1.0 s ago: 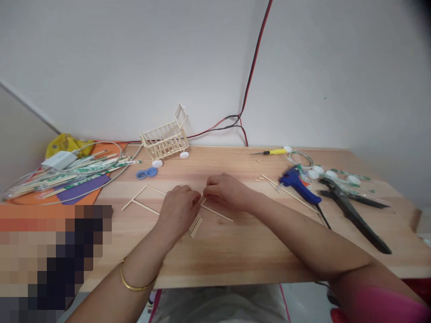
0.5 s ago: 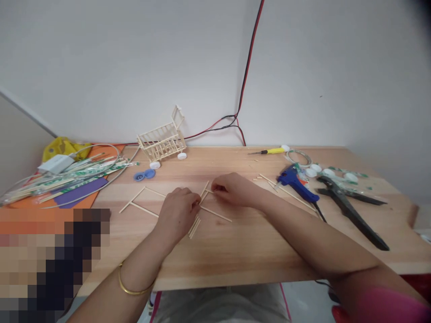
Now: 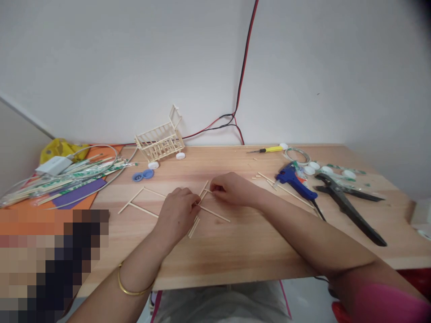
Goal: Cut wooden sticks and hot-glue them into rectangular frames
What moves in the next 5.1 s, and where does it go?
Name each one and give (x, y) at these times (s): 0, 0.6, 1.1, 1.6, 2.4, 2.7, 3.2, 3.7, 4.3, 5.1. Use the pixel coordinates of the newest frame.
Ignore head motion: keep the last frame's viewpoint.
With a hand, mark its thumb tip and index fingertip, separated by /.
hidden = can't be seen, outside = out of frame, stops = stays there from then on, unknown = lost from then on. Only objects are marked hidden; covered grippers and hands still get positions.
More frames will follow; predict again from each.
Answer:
wooden stick frame: (207, 200) (208, 200) (208, 199) (207, 200) (207, 199) (207, 199) (209, 200) (210, 201) (210, 202) (215, 205)
left hand: (197, 205)/(200, 206) (198, 205)/(201, 206) (199, 206)/(201, 207) (198, 206)/(200, 206) (198, 205)/(201, 206) (198, 205)/(201, 206) (198, 206)/(201, 206) (198, 206)/(201, 206) (198, 207)/(201, 206) (192, 240)/(188, 243)
right hand: (217, 192)/(214, 195) (217, 192)/(214, 195) (216, 192)/(214, 194) (216, 192)/(214, 194) (216, 192)/(214, 195) (216, 192)/(214, 196) (214, 203)/(221, 196) (219, 220)/(225, 202) (220, 219)/(226, 202) (248, 204)/(245, 204)

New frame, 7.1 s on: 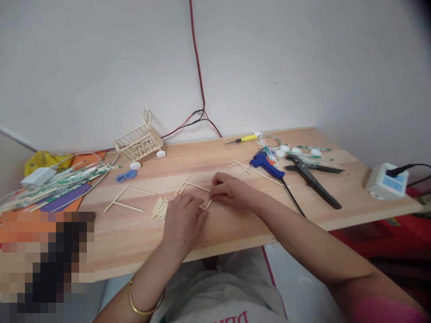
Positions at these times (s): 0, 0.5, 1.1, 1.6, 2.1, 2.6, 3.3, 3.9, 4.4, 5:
blue hot glue gun: (264, 163) (264, 163) (264, 163) (264, 163) (264, 163) (264, 163) (264, 163) (264, 163) (265, 158) (286, 162)
left hand: (204, 210)/(205, 206) (206, 208)/(207, 210) (205, 209)/(206, 211) (204, 209)/(205, 204) (203, 211)/(204, 204) (208, 207)/(204, 211) (207, 205)/(204, 211) (207, 205)/(204, 211) (207, 205)/(205, 211) (202, 204)/(202, 196)
right hand: (214, 198)/(211, 201) (213, 199)/(210, 201) (218, 193)/(212, 195) (217, 194)/(212, 196) (215, 195)/(211, 197) (216, 195)/(212, 197) (216, 195)/(213, 198) (225, 192)/(218, 190) (267, 168)/(268, 160) (278, 170)/(281, 155)

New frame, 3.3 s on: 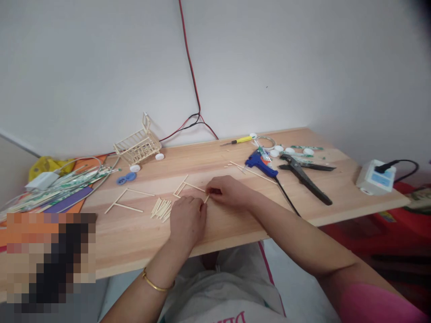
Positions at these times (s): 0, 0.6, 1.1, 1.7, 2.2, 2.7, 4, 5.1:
short wooden stick: (207, 198) (207, 199) (207, 199) (201, 197) (212, 197) (254, 169) (217, 178) (197, 201)
blue hot glue gun: (259, 163) (259, 163) (259, 158) (276, 161) (289, 158) (290, 166) (301, 166) (249, 206)
left hand: (204, 204)/(201, 210) (203, 204)/(201, 210) (203, 204)/(202, 210) (198, 203)/(198, 195) (213, 201)/(214, 201) (260, 177)/(260, 178) (218, 182)/(217, 184) (195, 204)/(200, 203)
right hand: (212, 195)/(209, 197) (220, 191)/(214, 189) (261, 167)/(262, 160) (268, 168)/(271, 155) (280, 173)/(274, 166) (281, 176)/(275, 174) (286, 176)/(284, 176) (237, 224)/(243, 223)

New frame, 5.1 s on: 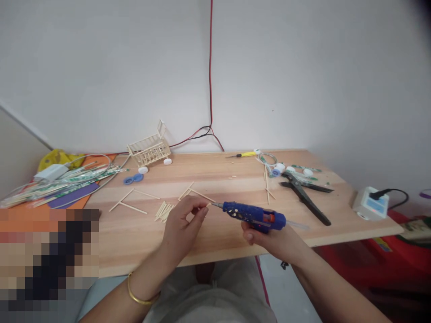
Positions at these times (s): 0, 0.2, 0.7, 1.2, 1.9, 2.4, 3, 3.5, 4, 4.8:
short wooden stick: (206, 206) (206, 207) (205, 208) (207, 207) (207, 207) (196, 198) (200, 199) (203, 200) stops
blue hot glue gun: (255, 216) (254, 217) (253, 216) (252, 216) (253, 216) (250, 221) (250, 223) (250, 223) (251, 222) (255, 194)
left hand: (205, 209)/(209, 209) (204, 209)/(209, 210) (204, 210)/(209, 210) (204, 209)/(209, 209) (205, 209)/(210, 208) (197, 196)/(196, 198) (199, 196)/(197, 201) (201, 196)/(200, 202) (200, 196)/(200, 200) (203, 201)/(205, 199)
right hand: (243, 233)/(248, 233) (241, 234)/(247, 233) (244, 235)/(249, 236) (242, 233)/(248, 234) (241, 235)/(249, 234) (236, 241)/(245, 236) (234, 240)/(248, 237) (234, 238)/(250, 236) (235, 238)/(250, 235) (257, 201)/(261, 192)

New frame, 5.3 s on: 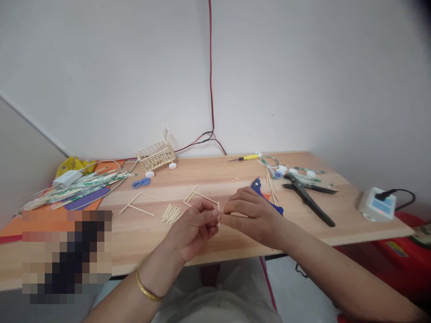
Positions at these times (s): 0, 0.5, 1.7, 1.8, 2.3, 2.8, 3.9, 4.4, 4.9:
wooden stick frame: (199, 198) (200, 202) (194, 189) (194, 190) (195, 193) (197, 197) (200, 196) (198, 195) (192, 195)
short wooden stick: (219, 213) (223, 210) (209, 210) (210, 210) (209, 203) (212, 209) stops
left hand: (220, 212)/(214, 211) (205, 213)/(211, 202) (205, 206)/(206, 212) (207, 205)/(208, 212) (211, 207)/(206, 213) (208, 202)/(210, 208) (210, 214)/(210, 217) (209, 212)/(209, 217) (207, 211)/(206, 214)
right hand: (228, 220)/(219, 224) (230, 220)/(222, 221) (217, 208)/(213, 212) (217, 208)/(214, 211) (213, 203)/(212, 205) (218, 206)/(214, 209) (215, 210)/(214, 215) stops

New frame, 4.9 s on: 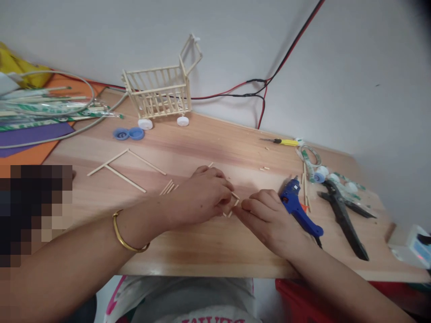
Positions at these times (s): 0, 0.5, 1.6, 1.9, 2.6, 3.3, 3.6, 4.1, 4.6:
wooden stick frame: (225, 193) (224, 193) (225, 194) (226, 195) (228, 195) (237, 179) (237, 178) (230, 186) (230, 193)
short wooden stick: (234, 208) (233, 208) (232, 206) (233, 203) (235, 198) (248, 171) (249, 168) (249, 169) (249, 172)
left hand: (226, 208)/(222, 210) (228, 207)/(226, 211) (227, 210)/(223, 212) (224, 209)/(224, 204) (224, 204)/(232, 195) (238, 183)/(239, 166) (240, 181)/(239, 166) (234, 172)/(237, 163) (234, 169)/(233, 165)
right hand: (242, 216)/(234, 213) (241, 217)/(232, 215) (238, 213)/(236, 213) (254, 196)/(250, 197) (247, 204)/(242, 208) (248, 190)/(251, 175) (249, 180)/(249, 172) (248, 176)/(247, 176) (253, 180)/(249, 181)

